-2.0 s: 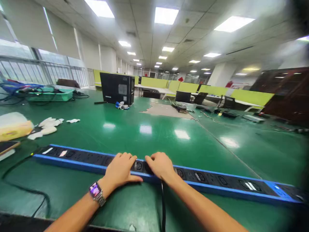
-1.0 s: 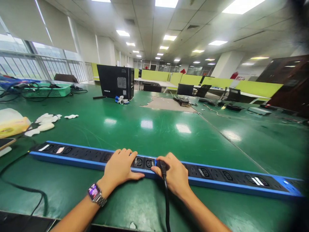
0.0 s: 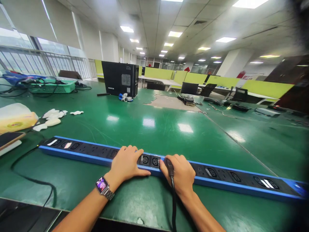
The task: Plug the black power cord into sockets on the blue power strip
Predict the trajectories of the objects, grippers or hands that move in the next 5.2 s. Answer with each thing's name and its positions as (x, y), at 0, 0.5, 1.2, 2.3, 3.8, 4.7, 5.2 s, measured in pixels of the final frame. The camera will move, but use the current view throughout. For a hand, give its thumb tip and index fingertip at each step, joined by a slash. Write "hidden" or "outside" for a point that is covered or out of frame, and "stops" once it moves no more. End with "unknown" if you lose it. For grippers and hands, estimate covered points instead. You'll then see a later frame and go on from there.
black power cord with plug: (172, 180) (173, 181) (179, 190) (171, 181) (196, 164) (114, 168) (130, 171)
left hand: (149, 173)/(143, 153) (151, 174)/(143, 154) (151, 174)/(143, 152) (186, 154)/(174, 159) (150, 158)/(151, 156) (119, 156)/(117, 146) (133, 162)/(138, 154)
right hand: (163, 160)/(165, 160) (163, 160)/(165, 160) (166, 163)/(167, 164) (173, 177)/(175, 162) (173, 154)/(167, 154) (179, 156)/(176, 158) (179, 157)/(177, 160)

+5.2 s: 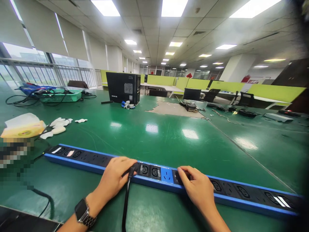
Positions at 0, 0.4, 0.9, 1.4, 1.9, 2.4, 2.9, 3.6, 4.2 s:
black power cord with plug: (129, 182) (128, 186) (128, 190) (130, 182) (166, 179) (174, 191) (172, 195) (172, 198) (171, 187)
left hand: (132, 172)/(137, 164) (141, 149)/(140, 161) (145, 157)/(138, 166) (131, 144)/(133, 152) (132, 146)/(134, 155) (142, 157)/(136, 162) (143, 159)/(137, 164) (144, 158)/(136, 165) (146, 162)/(140, 166)
right hand: (179, 168)/(178, 171) (179, 167)/(178, 171) (177, 167)/(177, 171) (134, 176)/(134, 163) (152, 163)/(152, 158) (163, 176)/(164, 169) (161, 160)/(161, 170) (159, 158)/(159, 170) (170, 184)/(164, 170)

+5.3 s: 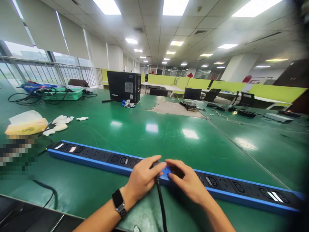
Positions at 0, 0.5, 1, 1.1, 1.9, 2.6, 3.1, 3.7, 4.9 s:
black power cord with plug: (158, 185) (129, 176) (127, 172) (127, 171) (127, 172) (123, 172) (130, 178) (128, 180) (129, 190)
left hand: (158, 171)/(165, 164) (134, 164)/(138, 153) (134, 160)/(135, 150) (133, 160)/(134, 150) (133, 157)/(133, 152) (130, 159)/(133, 153) (137, 169)/(140, 154) (127, 165)/(133, 153) (119, 163)/(128, 152)
right hand: (170, 172)/(165, 162) (168, 170)/(164, 163) (166, 169)/(163, 166) (166, 169)/(163, 166) (165, 168)/(162, 166) (165, 167)/(162, 167) (164, 165)/(162, 165) (126, 169)/(133, 161) (130, 168)/(126, 159)

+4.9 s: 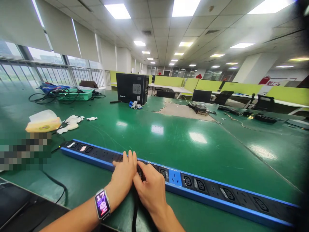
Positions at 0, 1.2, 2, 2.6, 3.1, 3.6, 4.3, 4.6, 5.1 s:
black power cord with plug: (137, 195) (183, 178) (182, 196) (180, 195) (179, 194) (179, 191) (176, 192) (147, 179) (139, 182)
left hand: (127, 165)/(136, 155) (139, 181)/(137, 155) (138, 180)/(137, 155) (189, 166)/(180, 169) (187, 163)/(179, 168) (159, 165)/(160, 165) (174, 183)/(185, 180) (145, 162)/(151, 155) (138, 171)/(149, 163)
right hand: (138, 172)/(135, 162) (183, 179)/(177, 169) (174, 173)/(172, 170) (186, 162)/(186, 170) (185, 162)/(184, 166) (176, 184)/(173, 169) (177, 180)/(174, 172) (173, 179)/(174, 172) (173, 176)/(175, 172)

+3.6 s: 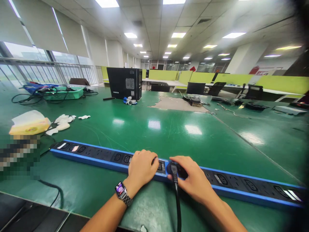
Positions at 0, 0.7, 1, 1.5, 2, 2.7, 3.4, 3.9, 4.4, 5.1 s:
black power cord with plug: (176, 182) (173, 183) (143, 173) (135, 177) (135, 177) (133, 180) (185, 179) (175, 182) (174, 186) (173, 179)
left hand: (155, 158)/(156, 159) (170, 175)/(180, 171) (140, 158)/(146, 149) (134, 167)/(145, 158) (135, 159)/(144, 154) (149, 148)/(146, 159) (146, 155)/(144, 159) (141, 153)/(145, 160) (186, 160)/(176, 162) (157, 155)/(161, 158)
right hand: (172, 176)/(169, 162) (173, 172)/(170, 164) (169, 171)/(170, 164) (169, 169)/(171, 164) (170, 168)/(171, 164) (165, 162)/(165, 160) (170, 164)/(171, 157) (169, 176)/(169, 158) (177, 184)/(180, 169) (177, 184)/(179, 161)

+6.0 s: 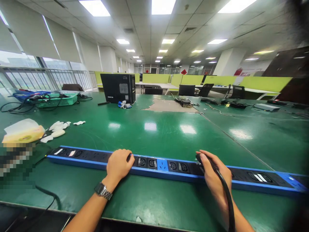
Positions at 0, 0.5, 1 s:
black power cord with plug: (218, 174) (212, 179) (205, 180)
right hand: (201, 154)/(198, 152) (195, 168)/(196, 162) (192, 171)/(193, 163)

